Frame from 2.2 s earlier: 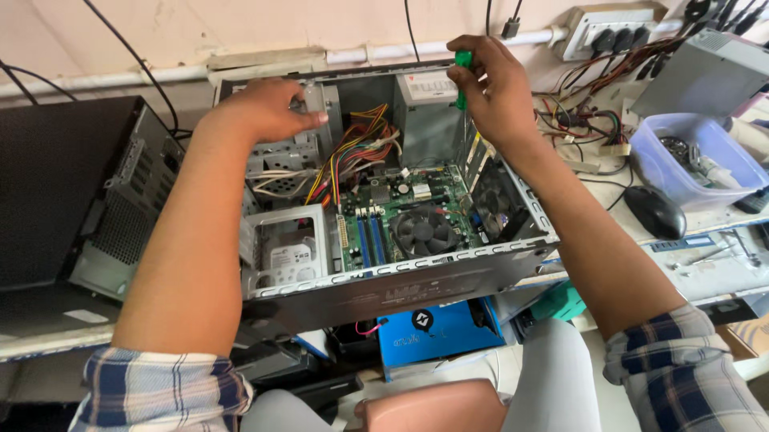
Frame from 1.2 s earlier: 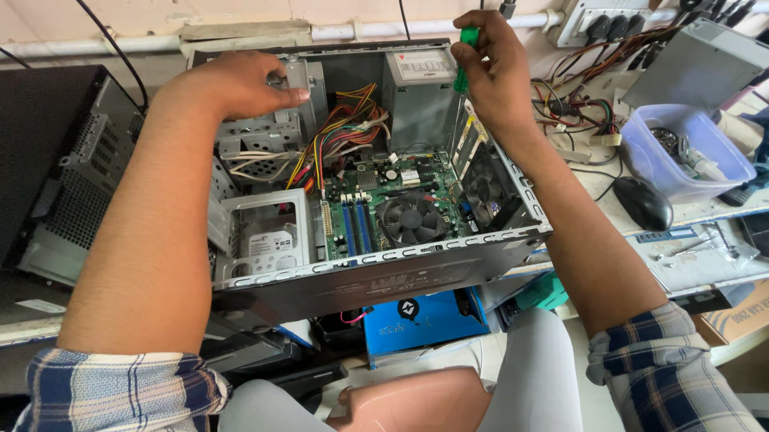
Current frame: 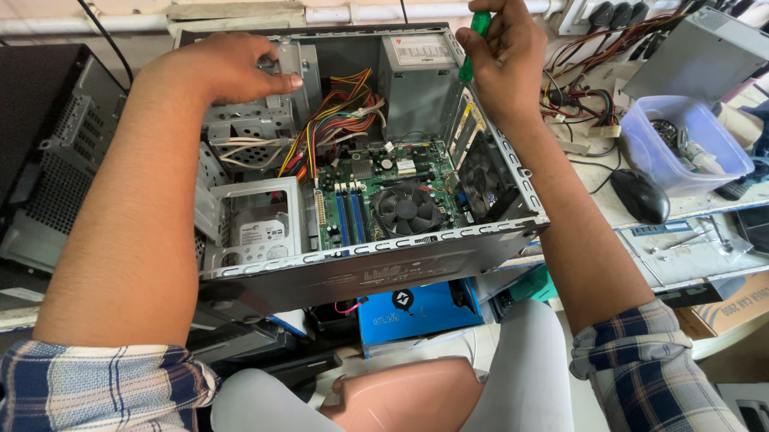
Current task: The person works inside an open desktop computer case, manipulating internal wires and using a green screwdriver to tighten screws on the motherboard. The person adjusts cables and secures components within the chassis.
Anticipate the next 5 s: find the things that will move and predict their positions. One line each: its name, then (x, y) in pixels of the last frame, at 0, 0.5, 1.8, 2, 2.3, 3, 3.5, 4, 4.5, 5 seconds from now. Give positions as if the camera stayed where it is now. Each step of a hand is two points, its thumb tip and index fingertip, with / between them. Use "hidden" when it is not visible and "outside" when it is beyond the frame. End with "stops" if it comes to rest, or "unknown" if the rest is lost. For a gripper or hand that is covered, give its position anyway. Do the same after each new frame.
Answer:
right hand: (461, 33)/(475, 10) (451, 34)/(476, 12) (472, 24)/(471, 20) (476, 23)/(468, 20) (476, 26)/(471, 18) (480, 20)/(471, 18) (464, 36)/(467, 19) stops

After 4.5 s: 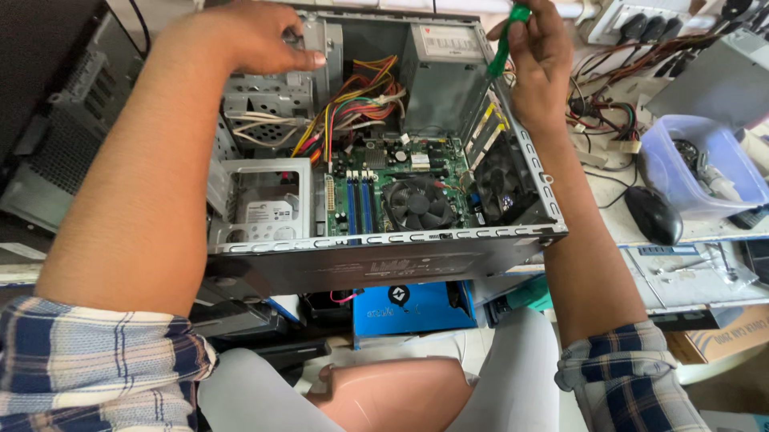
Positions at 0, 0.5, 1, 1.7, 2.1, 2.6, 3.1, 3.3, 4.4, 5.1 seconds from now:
green-handled screwdriver: (494, 72) (494, 75) (495, 70) (496, 75) (498, 77) (496, 75) (513, 55) (582, 36) (650, 138) (656, 34)
left hand: (319, 64)/(292, 30) (321, 66)/(294, 36) (321, 65)/(291, 32) (322, 66)/(292, 40) (321, 65)/(294, 33) (326, 69)/(298, 39) (327, 64)/(303, 34) (326, 64)/(306, 35) stops
right hand: (510, 28)/outside (510, 27)/(515, 7) (510, 25)/(508, 5) (498, 38)/(516, 4) (505, 29)/(513, 13) (501, 46)/(517, 7) (535, 19)/outside outside (682, 112)/(718, 90) (722, 29)/(713, 30)

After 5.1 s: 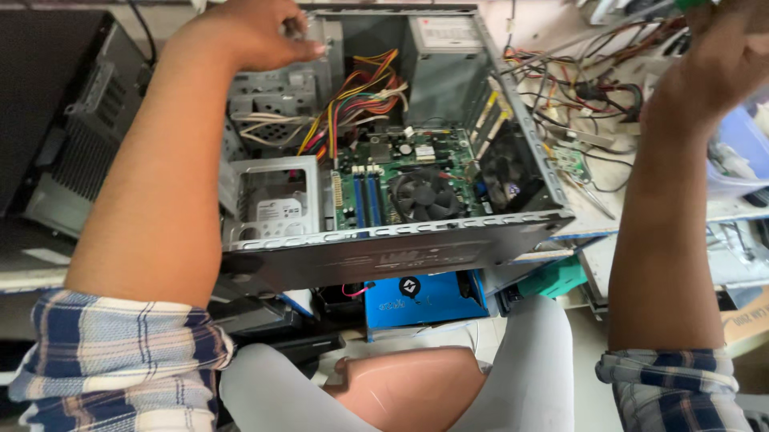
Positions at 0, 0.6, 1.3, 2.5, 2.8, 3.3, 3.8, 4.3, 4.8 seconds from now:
green-handled screwdriver: (655, 10) (450, 46) (446, 60) (434, 79) (432, 81) (406, 78) (385, 88) (376, 88) (382, 83)
left hand: (321, 56)/(300, 35) (318, 53)/(303, 38) (316, 53)/(297, 33) (318, 57)/(297, 33) (319, 57)/(299, 32) (324, 54)/(299, 25) outside (400, 21)/(352, 16) (399, 23)/(376, 4)
right hand: (723, 0)/(713, 2) (462, 11)/outside (458, 18)/outside (447, 42)/(463, 19) (446, 45)/(455, 26) (419, 41)/outside (373, 55)/(374, 18) (382, 51)/(381, 7) (382, 76)/(382, 47)

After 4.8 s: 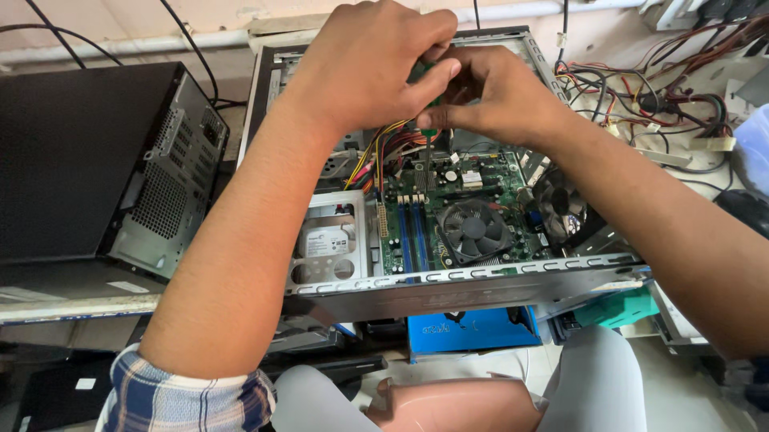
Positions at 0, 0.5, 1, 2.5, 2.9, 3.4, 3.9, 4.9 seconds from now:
green-handled screwdriver: (429, 127) (434, 124) (434, 115) (429, 119) (430, 122) (432, 120) (464, 67) (518, 35)
left hand: (449, 71)/(426, 54) (464, 73)/(440, 47) (464, 83)/(435, 55) (450, 87)/(440, 57) (452, 95)/(446, 54) (451, 85)/(433, 51) (420, 76)/(410, 75) (445, 73)/(431, 62)
right hand: (429, 119)/(429, 90) (434, 125)/(433, 101) (430, 138)/(430, 115) (437, 120)/(427, 99) (435, 122)/(430, 101) (438, 122)/(427, 96) (451, 64)/(447, 43) (485, 19)/(485, 40)

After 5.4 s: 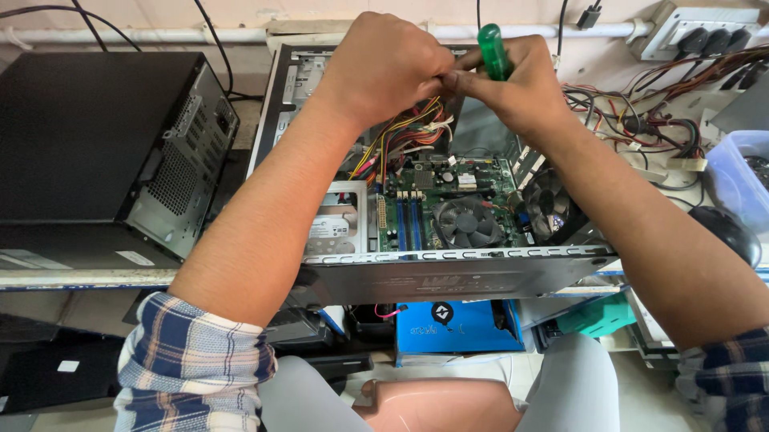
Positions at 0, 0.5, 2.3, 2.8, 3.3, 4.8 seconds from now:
green-handled screwdriver: (496, 70) (710, 82) (385, 110) (388, 112) (394, 115) (384, 102)
right hand: (451, 83)/(449, 81) (661, 37)/(673, 34) (377, 122)/(373, 71) (379, 122)/(382, 72) (386, 117)/(395, 63) (378, 116)/(383, 100)

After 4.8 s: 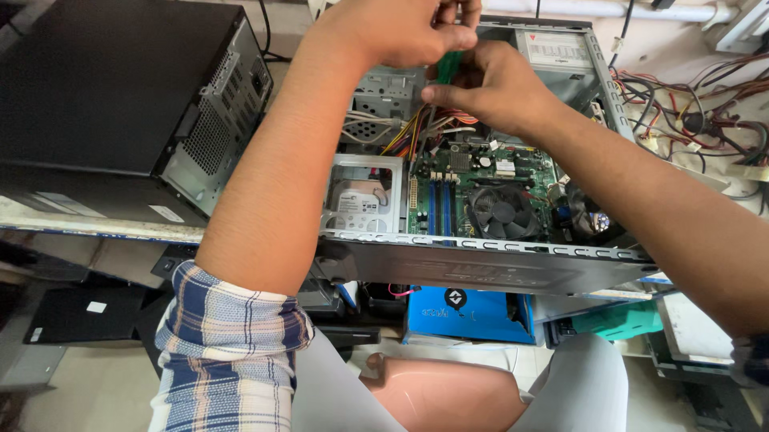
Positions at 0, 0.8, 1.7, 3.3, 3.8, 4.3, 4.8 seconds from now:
green-handled screwdriver: (441, 84) (446, 90) (445, 95) (466, 71) (559, 47) (673, 18) (561, 68)
left hand: (468, 40)/(460, 25) (463, 49)/(446, 26) (462, 49)/(442, 33) unknown
right hand: (433, 99)/(440, 82) (443, 97)/(435, 81) (451, 96)/(444, 73) (461, 76)/(464, 47) unknown

